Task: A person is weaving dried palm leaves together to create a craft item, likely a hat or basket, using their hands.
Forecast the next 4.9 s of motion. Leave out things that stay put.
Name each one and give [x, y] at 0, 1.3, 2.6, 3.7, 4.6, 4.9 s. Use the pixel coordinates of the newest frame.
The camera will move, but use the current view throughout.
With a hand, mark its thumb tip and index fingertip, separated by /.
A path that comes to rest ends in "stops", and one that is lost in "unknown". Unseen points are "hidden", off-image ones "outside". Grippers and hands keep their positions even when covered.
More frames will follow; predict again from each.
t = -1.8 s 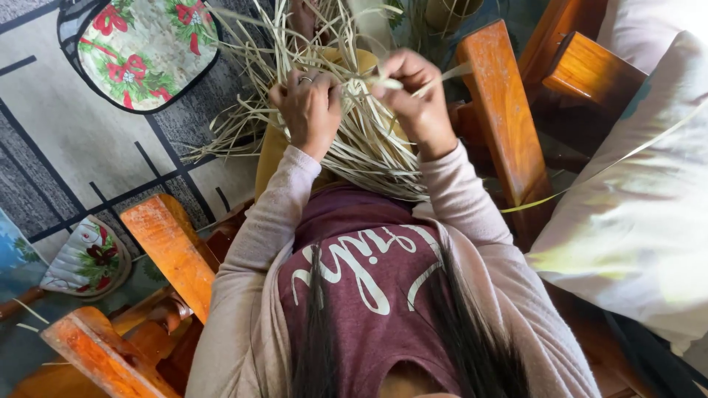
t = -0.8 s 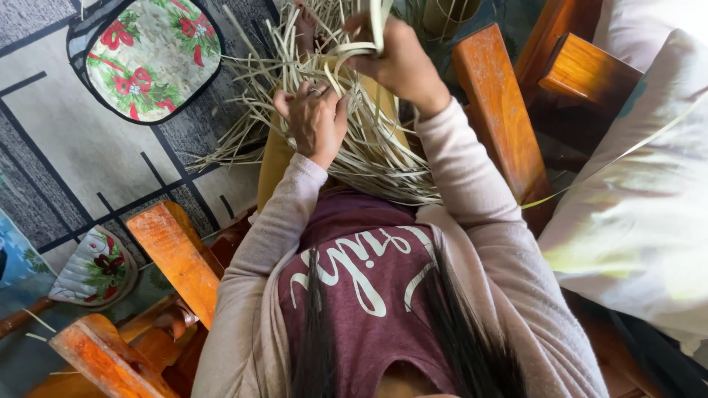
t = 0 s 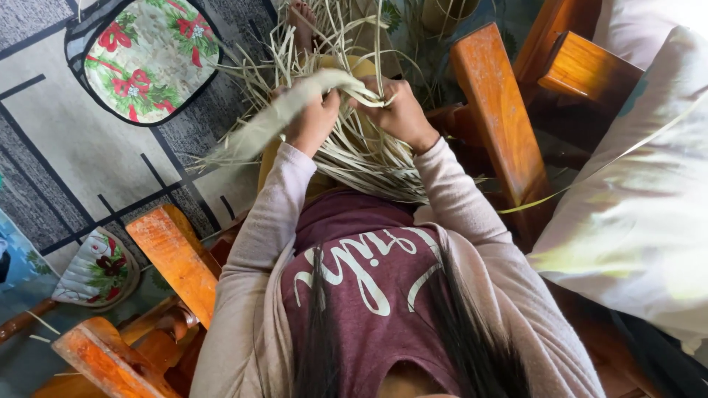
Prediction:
left hand: [335, 93]/[325, 95] [349, 95]/[338, 106] [343, 83]/[341, 81] [350, 82]/[342, 89] [344, 89]/[343, 82] [341, 82]/[332, 70]
right hand: [348, 105]/[348, 90] [344, 81]/[368, 93] [353, 102]/[357, 100] [365, 96]/[365, 85] [386, 83]/[377, 83] [356, 100]/[358, 82]

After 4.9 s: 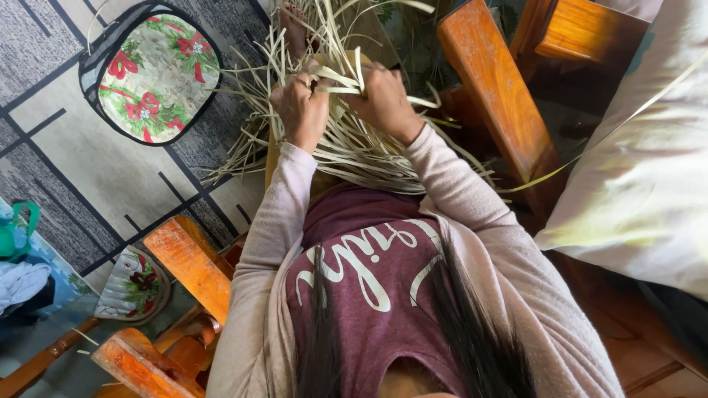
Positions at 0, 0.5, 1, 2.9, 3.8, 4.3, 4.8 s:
partly woven palm leaf piece: [341, 93] [355, 98] [337, 100] [302, 125] [311, 119] [302, 125] [294, 125]
left hand: [327, 77]/[318, 67] [341, 86]/[329, 91] [334, 75]/[325, 91] [222, 77]/[240, 76] [293, 102]/[294, 113] [264, 118]/[256, 132] [266, 137]/[266, 143]
right hand: [345, 94]/[345, 76] [346, 99]/[341, 97] outside [357, 124]/[366, 102] [352, 134]/[372, 110] [349, 137]/[367, 109] [308, 121]/[311, 106]

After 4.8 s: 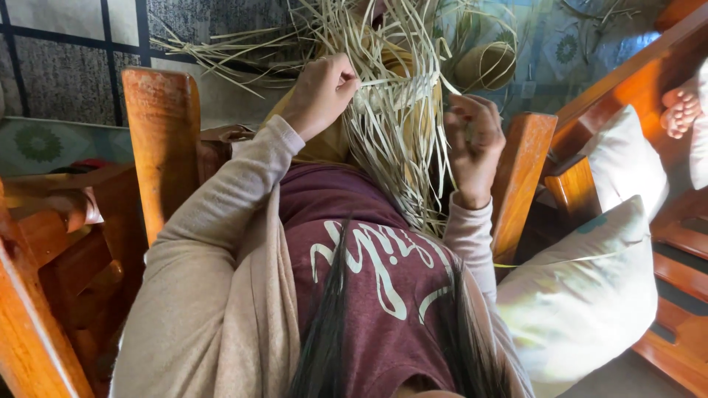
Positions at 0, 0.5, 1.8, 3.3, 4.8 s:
partly woven palm leaf piece: [392, 94] [388, 89] [401, 79] [396, 95] [416, 97]
left hand: [356, 81]/[353, 86] [366, 77]/[360, 83] [363, 72]/[362, 76] [395, 93]/[385, 98] [394, 91]/[389, 90]
right hand: [448, 113]/[453, 101] [413, 76]/[408, 72] [382, 110]/[388, 109] [384, 66]/[397, 89] [426, 77]/[427, 70]

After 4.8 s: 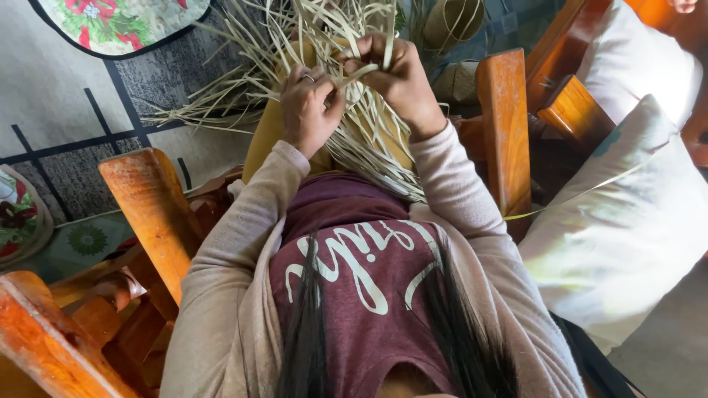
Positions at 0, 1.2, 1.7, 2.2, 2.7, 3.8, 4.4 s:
left hand: [340, 89]/[334, 90] [342, 72]/[330, 80] [351, 90]/[346, 80] [356, 86]/[343, 87] [345, 73]/[339, 76] [351, 79]/[343, 68] [353, 76]/[346, 73]
right hand: [349, 69]/[346, 63] [355, 70]/[377, 65] [362, 87]/[370, 86] [372, 63]/[362, 65] [342, 75]/[355, 75] [366, 93]/[367, 82] [362, 93]/[372, 106]

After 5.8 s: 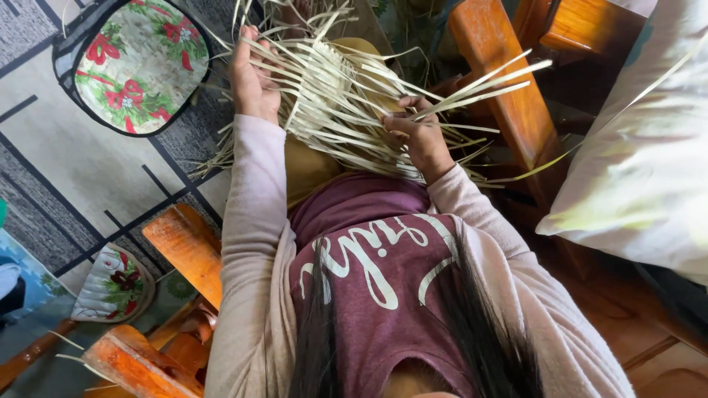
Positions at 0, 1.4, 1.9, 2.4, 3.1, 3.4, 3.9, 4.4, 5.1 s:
partly woven palm leaf piece: [321, 88] [336, 110] [356, 133] [347, 147] [326, 151] [322, 159] [314, 186] [324, 175] [319, 161]
left hand: [244, 31]/[254, 31] [297, 139]/[291, 129] [294, 146]/[280, 141] [306, 145]/[306, 147] [288, 158]/[288, 162] [298, 165]/[301, 169] [305, 168]/[303, 173] [306, 172]/[303, 178] [298, 165]/[302, 166]
right hand: [385, 122]/[402, 106] [385, 166]/[400, 112] [385, 194]/[394, 190] [396, 225]/[397, 158] [313, 176]/[313, 175] [315, 182]/[317, 181] [285, 166]/[290, 175] [294, 162]/[301, 170] [300, 202]/[311, 212]

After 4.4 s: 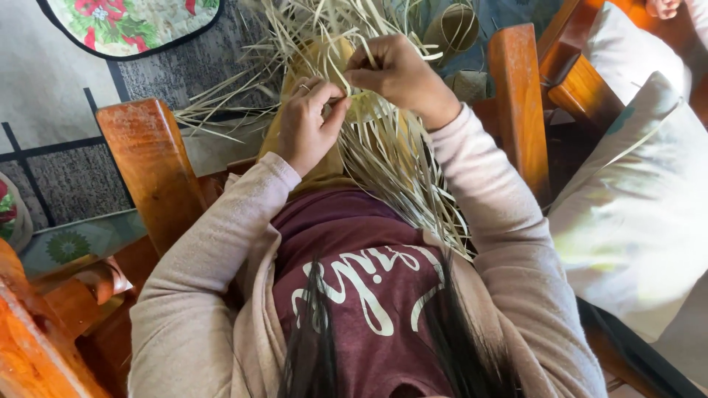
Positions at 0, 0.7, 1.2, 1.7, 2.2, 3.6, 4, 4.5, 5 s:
partly woven palm leaf piece: [370, 106] [375, 85] [374, 89] [362, 107] [368, 106] [360, 100] [363, 104] [357, 107] [365, 102]
left hand: [347, 99]/[342, 103] [338, 91]/[341, 94] [346, 95]/[337, 100] [354, 97]/[340, 102] [357, 106]/[347, 101] [367, 99]/[341, 96] [365, 104]/[344, 114] [355, 93]/[349, 83] [357, 94]/[345, 103]
right hand: [345, 78]/[352, 87] [341, 119]/[350, 135] [343, 125]/[356, 122] [357, 75]/[353, 71] [351, 87]/[368, 93] [350, 87]/[361, 104] [350, 76]/[376, 80] [348, 85]/[360, 88] [368, 98]/[376, 100]

